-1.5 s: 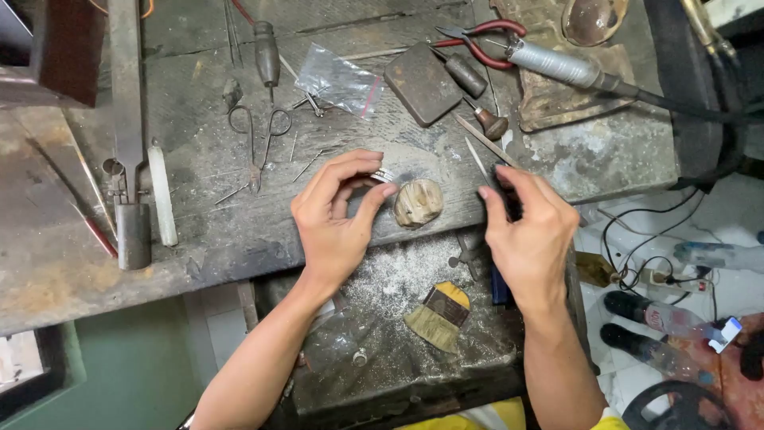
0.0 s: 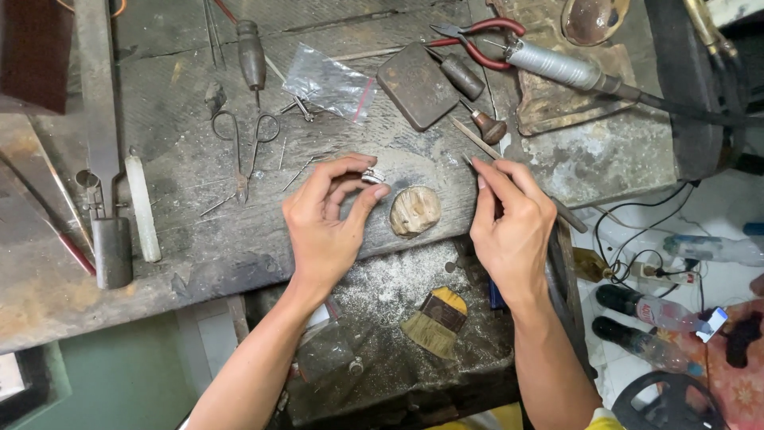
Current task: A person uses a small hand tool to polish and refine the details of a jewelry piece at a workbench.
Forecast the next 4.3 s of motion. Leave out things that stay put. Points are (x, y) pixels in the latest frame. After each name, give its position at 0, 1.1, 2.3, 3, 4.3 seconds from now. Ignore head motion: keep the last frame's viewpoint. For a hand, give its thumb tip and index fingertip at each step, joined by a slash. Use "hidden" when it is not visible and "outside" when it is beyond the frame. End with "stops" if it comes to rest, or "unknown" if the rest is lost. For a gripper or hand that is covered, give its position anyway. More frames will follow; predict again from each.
silver ring: (372, 177) (442, 192) stops
small thin metal hand tool: (474, 168) (458, 209) (453, 209) hidden hidden
left hand: (384, 184)/(367, 167) (432, 199)/(447, 182) (430, 198)/(444, 184) (439, 205)/(447, 187) (441, 200)/(447, 184)
right hand: (486, 180)/(471, 164) (462, 213)/(447, 197) (462, 216)/(448, 197) (464, 218)/(446, 200) (472, 213)/(446, 199)

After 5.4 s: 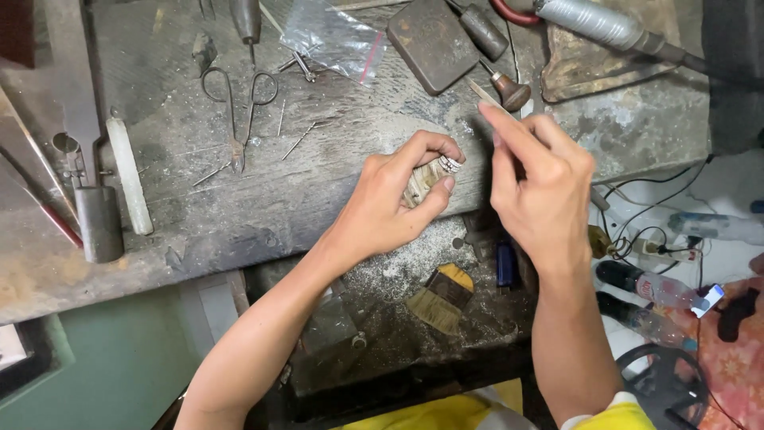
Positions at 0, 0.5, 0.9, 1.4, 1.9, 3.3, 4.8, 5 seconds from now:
silver ring: (450, 164) (447, 165) (441, 156) (425, 138) (441, 154) (449, 158) stops
small thin metal hand tool: hidden (475, 71) (484, 151) (481, 140) (482, 142) (464, 176) hidden hidden
left hand: (446, 178)/(458, 154) (443, 177)/(451, 158) (440, 165)/(446, 144) (420, 146)/(423, 127) (433, 161)/(447, 144) (437, 163)/(453, 148) (435, 166)/(446, 157) (437, 166)/(447, 156)
right hand: (505, 134)/(484, 110) (498, 89)/(477, 49) (503, 171)/(486, 146) (498, 156)/(481, 139) (503, 157)/(487, 139) (472, 184)/(458, 166) (473, 190)/(453, 168) (474, 190)/(454, 165)

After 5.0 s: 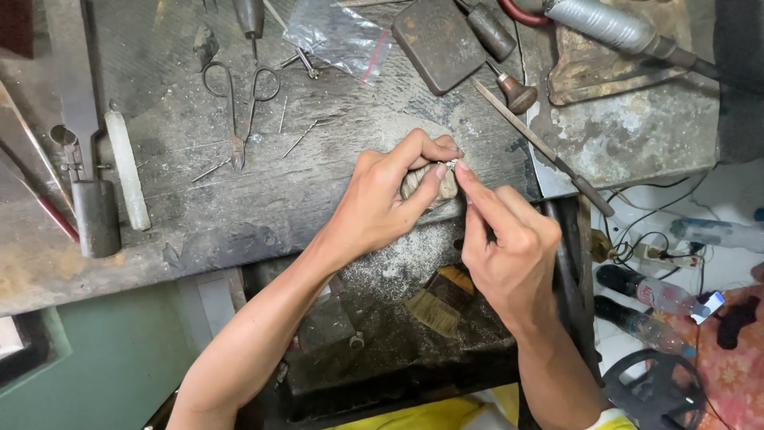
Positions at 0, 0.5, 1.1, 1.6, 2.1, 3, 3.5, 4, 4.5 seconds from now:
silver ring: (450, 164) (452, 161) (449, 162) (446, 163) (446, 162) (448, 162) (439, 150) (415, 130) (425, 139)
small thin metal hand tool: hidden hidden hidden hidden hidden (461, 177) (486, 147) (482, 138) (483, 138)
left hand: (440, 168)/(451, 157) (443, 168)/(450, 157) (445, 168)/(449, 158) (443, 169)/(451, 158) (444, 169)/(451, 156) (441, 173)/(454, 152) (432, 156)/(442, 140) (408, 140)/(414, 120) (417, 148)/(426, 127)
right hand: (477, 193)/(458, 166) (474, 199)/(458, 170) (480, 192)/(456, 170) (480, 189)/(457, 172) (481, 187)/(454, 170) (485, 194)/(458, 172) (508, 163)/(487, 147) (499, 153)/(484, 144) (500, 151)/(486, 141)

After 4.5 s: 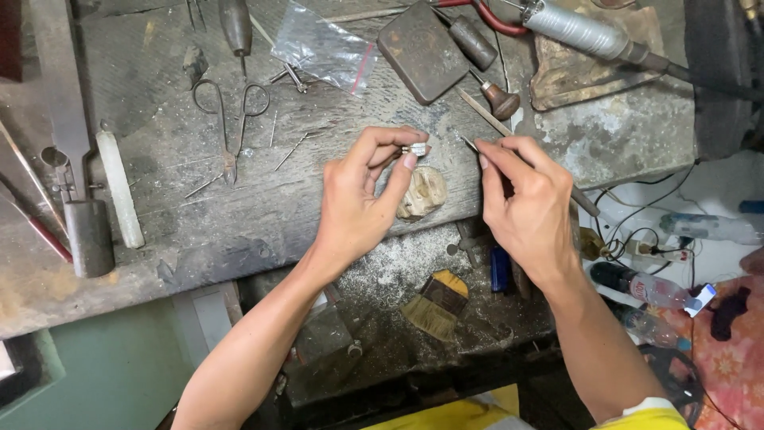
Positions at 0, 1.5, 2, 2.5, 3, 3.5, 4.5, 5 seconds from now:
silver ring: (415, 149) (437, 170) stops
small thin metal hand tool: (472, 146) (452, 180) (453, 175) (454, 175) hidden hidden hidden (451, 94)
left hand: (408, 158)/(415, 138) (428, 177)/(446, 160) (426, 177)/(447, 160) (425, 174)/(444, 161) (426, 170)/(448, 157) (425, 176)/(447, 163) stops
right hand: (488, 158)/(475, 148) (473, 192)/(449, 176) (470, 193)/(445, 180) (474, 192)/(448, 180) (472, 194)/(446, 183) (481, 189)/(451, 182) (498, 168)/(474, 149) (475, 113)/(453, 81)

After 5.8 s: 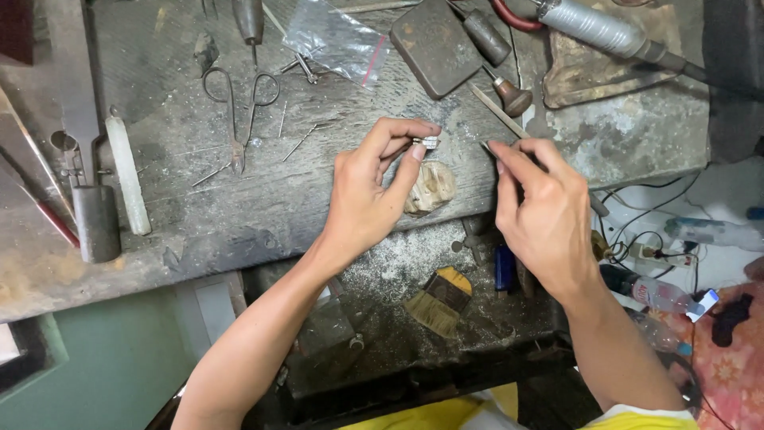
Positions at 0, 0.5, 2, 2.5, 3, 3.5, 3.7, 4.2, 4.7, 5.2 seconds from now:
silver ring: (427, 142) (426, 140) (437, 153) (439, 153) (440, 155) (440, 156) (440, 155) (444, 160) stops
small thin metal hand tool: (488, 148) (480, 142) (481, 143) (479, 143) (478, 143) (477, 141) (478, 141) (486, 163) (464, 178) (461, 178)
left hand: (417, 148)/(428, 132) (417, 146)/(428, 130) (426, 159)/(442, 143) (428, 159)/(445, 142) (428, 159)/(445, 142) (429, 160)/(445, 144) (428, 160)/(445, 144) (432, 164)/(453, 149) (436, 164)/(458, 152) (433, 165)/(457, 154)
right hand: (506, 166)/(490, 151) (494, 153)/(484, 145) (497, 153)/(487, 145) (495, 156)/(483, 149) (493, 154)/(482, 147) (495, 155)/(484, 147) (495, 154)/(485, 146) (495, 166)/(482, 152) (476, 184)/(462, 168) (476, 183)/(458, 167)

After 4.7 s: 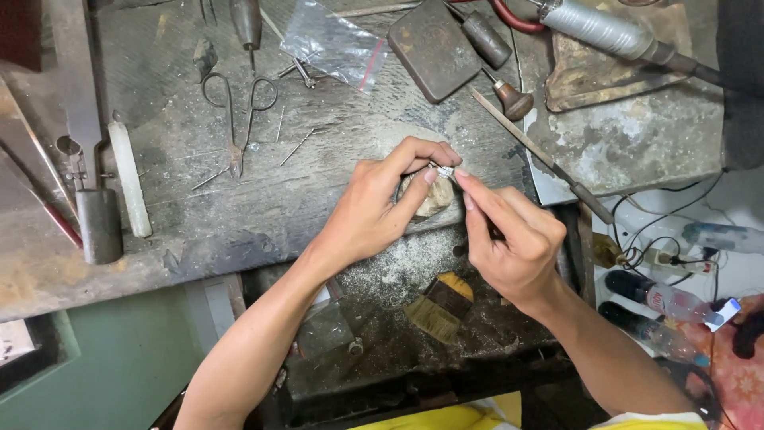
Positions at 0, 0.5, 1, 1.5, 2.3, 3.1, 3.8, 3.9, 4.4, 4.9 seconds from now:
silver ring: (443, 171) (442, 171) (442, 172) (442, 172) (441, 173) (440, 171) (415, 144) stops
small thin metal hand tool: (460, 185) (457, 185) hidden hidden (468, 72) (485, 154) (464, 136) (459, 139) stops
left hand: (429, 171)/(452, 159) (426, 171)/(450, 161) (425, 173)/(452, 160) (426, 174)/(453, 163) (425, 173)/(446, 164) (423, 173)/(450, 162) (401, 148)/(416, 132) stops
right hand: (472, 190)/(457, 175) (473, 190)/(454, 173) (475, 193)/(454, 180) (471, 190)/(452, 180) (493, 91)/(471, 56) (502, 170)/(487, 154) (479, 142)/(468, 138) (475, 141)/(465, 141) (480, 143)/(470, 145) (478, 147)/(471, 145)

